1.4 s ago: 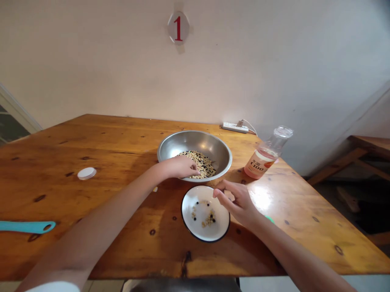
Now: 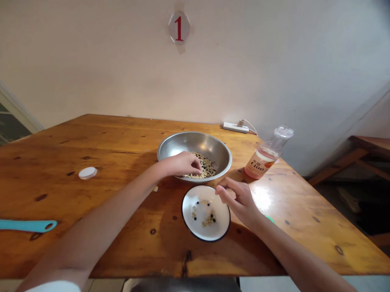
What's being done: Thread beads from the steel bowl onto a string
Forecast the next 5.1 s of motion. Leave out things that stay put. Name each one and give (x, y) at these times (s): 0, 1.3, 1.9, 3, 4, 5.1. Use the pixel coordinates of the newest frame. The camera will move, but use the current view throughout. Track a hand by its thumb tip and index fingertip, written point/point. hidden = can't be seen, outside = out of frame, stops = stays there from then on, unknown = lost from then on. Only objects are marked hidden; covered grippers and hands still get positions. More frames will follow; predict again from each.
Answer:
thin beading string: (216, 187) (222, 179) (221, 177) (219, 178) (210, 183) (215, 181)
left hand: (201, 174)/(201, 175) (216, 168)/(213, 168) (217, 167)/(214, 171) (216, 176)/(216, 173) (207, 169)/(203, 164) (213, 178)/(209, 174)
right hand: (218, 187)/(220, 197) (225, 184)/(229, 196) (226, 185)/(231, 197) (221, 185)/(224, 195) (206, 203)/(208, 207) (219, 183)/(215, 190)

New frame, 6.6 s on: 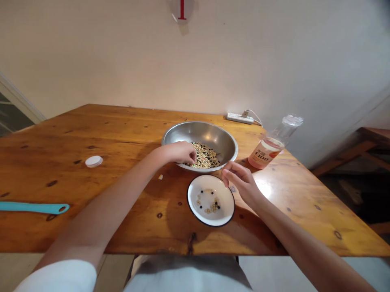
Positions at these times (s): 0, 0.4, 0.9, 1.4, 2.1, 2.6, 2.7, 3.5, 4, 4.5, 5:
thin beading string: (222, 173) (223, 172) (225, 165) (223, 166) (226, 167) stops
left hand: (192, 164)/(194, 165) (197, 154)/(198, 156) (213, 152)/(211, 156) (217, 158)/(214, 159) (217, 162)/(219, 158) (217, 161)/(218, 157) (217, 161)/(218, 157) (219, 156)/(218, 154) (222, 159)/(221, 158) stops
right hand: (222, 170)/(226, 181) (222, 170)/(226, 181) (227, 167)/(231, 178) (225, 173)/(228, 183) (226, 175)/(232, 186) (226, 175)/(231, 186) (227, 174)/(231, 185) (226, 170)/(230, 181) (227, 171)/(230, 182) (227, 172)/(231, 183) (228, 172)/(233, 184)

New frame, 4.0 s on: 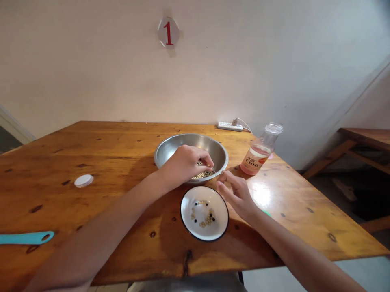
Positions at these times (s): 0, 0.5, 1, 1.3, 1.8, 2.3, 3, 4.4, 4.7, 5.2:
thin beading string: (218, 175) (218, 174) (217, 175) (217, 175) (218, 175) (219, 175) (219, 172) (213, 176) (211, 176) (208, 178)
left hand: (212, 170)/(211, 168) (210, 169)/(210, 169) (211, 168)/(211, 169) (211, 168)/(212, 169) (211, 168)/(212, 169) (213, 169)/(215, 171) (216, 162)/(216, 160) (213, 169)/(212, 170) (211, 165)/(209, 165) (207, 161)/(206, 161)
right hand: (218, 181)/(222, 192) (218, 182)/(223, 193) (219, 182)/(224, 194) (219, 183)/(225, 194) (220, 183)/(225, 193) (219, 183)/(225, 192) (218, 178)/(219, 188) (213, 183)/(214, 191) (212, 185)/(212, 192) (210, 189)/(212, 197)

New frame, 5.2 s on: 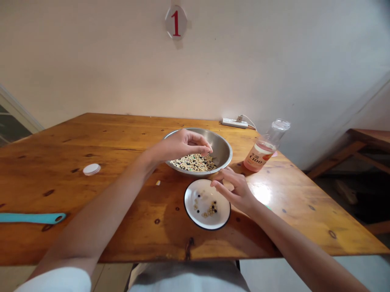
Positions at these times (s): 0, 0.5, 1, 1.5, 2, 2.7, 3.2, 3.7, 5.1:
thin beading string: (212, 170) (217, 170) (219, 172) (220, 172) (219, 171) (219, 171) (220, 171) (218, 170) (207, 178)
left hand: (212, 153)/(211, 154) (220, 161)/(218, 162) (220, 164)/(219, 162) (218, 162)/(213, 159) (219, 164)/(214, 161) (220, 165)/(214, 162) (220, 167)/(218, 164) (218, 163)/(217, 159) (208, 165)/(207, 166)
right hand: (213, 181)/(215, 188) (215, 177)/(213, 182) (218, 178)/(221, 187) (219, 180)/(223, 190) (219, 178)/(221, 188) (218, 177)/(222, 189) (217, 177)/(221, 186) (218, 175)/(222, 183) (205, 195)/(205, 198)

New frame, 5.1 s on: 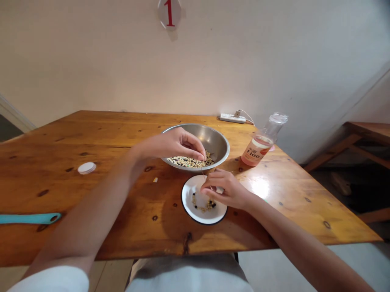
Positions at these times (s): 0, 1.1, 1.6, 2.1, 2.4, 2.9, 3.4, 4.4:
thin beading string: (204, 174) (213, 170) (216, 169) (216, 169) (217, 169) (218, 171) (216, 174) (212, 171)
left hand: (204, 161)/(203, 162) (209, 165)/(211, 162) (209, 163)/(213, 161) (209, 164)/(213, 163) (208, 165)/(213, 164) (210, 167)/(215, 169) (217, 174)/(212, 171) (208, 162)/(206, 163)
right hand: (202, 191)/(202, 194) (214, 175)/(222, 187) (218, 173)/(227, 186) (219, 173)/(228, 187) (219, 173)/(228, 187) (218, 173)/(227, 187) (214, 175)/(219, 188) (213, 173)/(215, 185)

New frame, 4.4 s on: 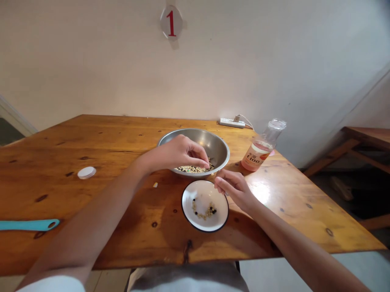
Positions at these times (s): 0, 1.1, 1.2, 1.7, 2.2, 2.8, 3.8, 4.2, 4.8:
thin beading string: (213, 176) (210, 177) (210, 178) (202, 180) (208, 176) (215, 176) (216, 183) stops
left hand: (209, 167)/(206, 168) (208, 172)/(203, 172) (207, 171)/(202, 171) (196, 162)/(191, 162) (201, 165)/(194, 165) (211, 173)/(209, 169) (216, 182)/(213, 170) (216, 183)/(213, 173) (216, 184)/(214, 173)
right hand: (214, 179)/(216, 190) (213, 179)/(210, 187) (213, 180)/(210, 188) (204, 196)/(209, 202) (212, 185)/(211, 190) (218, 178)/(221, 190) (218, 180)/(228, 194) stops

